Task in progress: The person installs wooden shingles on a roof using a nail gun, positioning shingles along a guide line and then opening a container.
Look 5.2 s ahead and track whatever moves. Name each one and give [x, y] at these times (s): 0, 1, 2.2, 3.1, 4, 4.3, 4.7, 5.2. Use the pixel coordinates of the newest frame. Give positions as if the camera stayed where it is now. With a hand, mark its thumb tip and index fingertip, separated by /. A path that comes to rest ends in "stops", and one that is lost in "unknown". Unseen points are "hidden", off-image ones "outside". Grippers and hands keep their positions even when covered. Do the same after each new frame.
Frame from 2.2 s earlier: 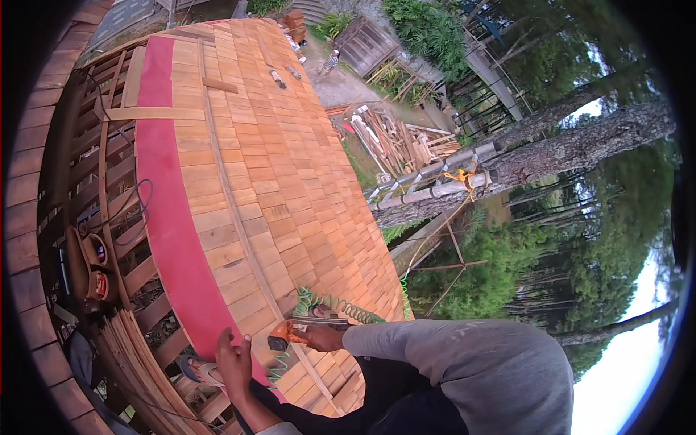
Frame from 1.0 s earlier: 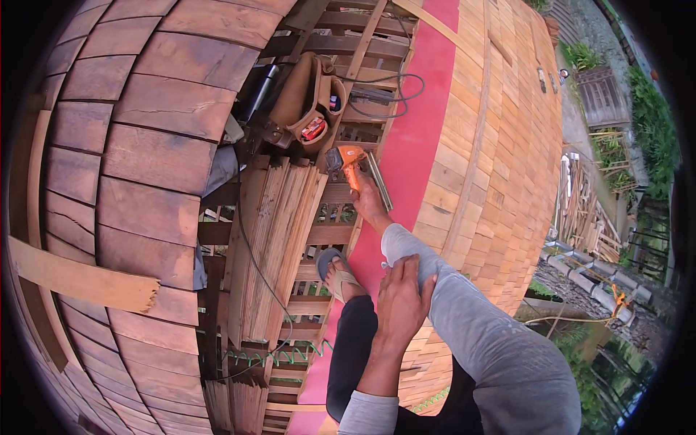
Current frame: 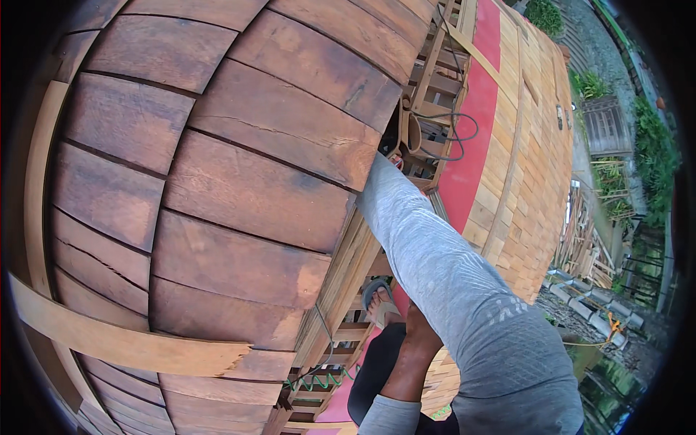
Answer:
steel thermos flask: hidden [490, 289] hidden hidden outside outside outside hidden
steel thermos cup lid with black interior: hidden [485, 244] hidden hidden hidden hidden hidden [564, 414]
left hand: [455, 313]/[446, 295] [490, 356]/[472, 358] unknown
right hand: [327, 114]/[337, 97] [490, 253]/[478, 234] outside/[596, 424] unknown

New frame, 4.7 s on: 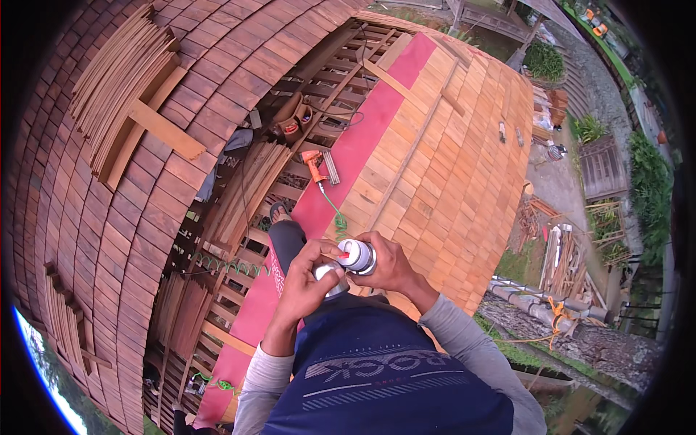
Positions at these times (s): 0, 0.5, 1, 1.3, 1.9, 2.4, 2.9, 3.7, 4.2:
steel thermos flask: [359, 257] [382, 263] [405, 267] [405, 271] [382, 292] [397, 306] [364, 288] [359, 291] [363, 286]
steel thermos cup lid with black interior: [331, 279] [349, 242] [367, 245] [367, 248] [343, 266] [349, 273] [332, 265] [320, 272] [289, 299]
left hand: [334, 266]/[336, 251] [332, 227]/[352, 226] [349, 229]/[365, 228] [349, 232]/[364, 231] [326, 246]/[346, 247] [338, 252]/[360, 256] [321, 247]/[344, 249] [301, 259]/[321, 256] [264, 293]/[283, 280]
right hand: [349, 275]/[358, 240] [367, 280]/[362, 235] [377, 266]/[376, 234] [378, 272]/[376, 237] [362, 300]/[359, 255] [373, 314]/[371, 268] [359, 311]/[357, 266] [349, 298]/[338, 269] [346, 291]/[347, 248]

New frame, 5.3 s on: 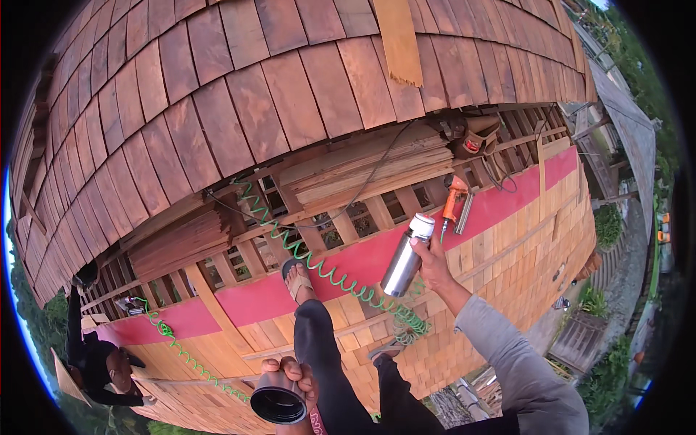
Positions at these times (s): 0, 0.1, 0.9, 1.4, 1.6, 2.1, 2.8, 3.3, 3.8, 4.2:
steel thermos flask: [407, 257] [403, 206] [396, 101] [388, 100] [388, 115] stops
steel thermos cup lid with black interior: [278, 399] [258, 357] [241, 278] [238, 298] [228, 323] outside hidden hidden hidden hidden
left hand: [258, 388]/[268, 356] [241, 350]/[252, 319] [234, 272]/[242, 259] [232, 292]/[236, 269] [218, 323]/[221, 295] unknown
right hand: [417, 238]/[419, 225] [406, 187]/[411, 179] [383, 88]/[403, 76] [385, 112]/[411, 95] [387, 197]/[397, 175] [450, 374]/[449, 355] [458, 351]/[461, 330] [460, 347]/[464, 328] [468, 344]/[473, 326] [468, 346]/[473, 328]

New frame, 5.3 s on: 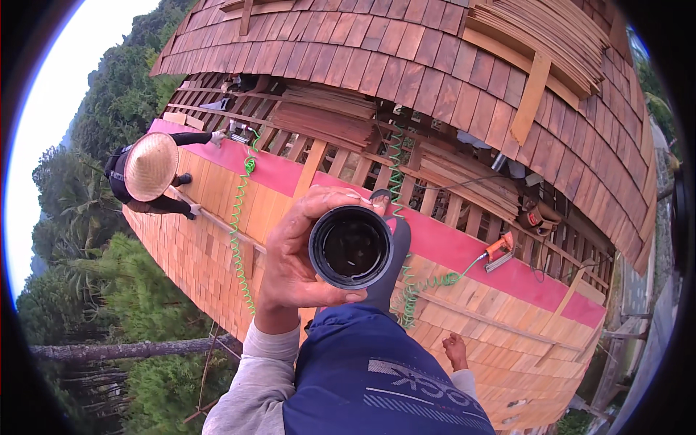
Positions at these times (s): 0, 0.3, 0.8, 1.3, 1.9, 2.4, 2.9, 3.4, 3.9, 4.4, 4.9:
steel thermos cup lid with black interior: [351, 247] [352, 283] [358, 328] [356, 350] [470, 421] outside outside [485, 420] [417, 280] [443, 327] [422, 315]
left hand: [364, 302]/[344, 196] [362, 329]/[355, 235] [358, 364]/[364, 278] [378, 368]/[354, 298] [437, 413]/[446, 402] outside unknown
right hand: [441, 339]/[450, 332] [421, 342]/[428, 335] [416, 341]/[421, 327] [414, 326]/[417, 311] [408, 321]/[415, 312] [417, 320]/[426, 312] [419, 320]/[428, 313] [412, 327]/[421, 321] [422, 337]/[428, 334] [430, 337]/[435, 332] [428, 335]/[433, 328]

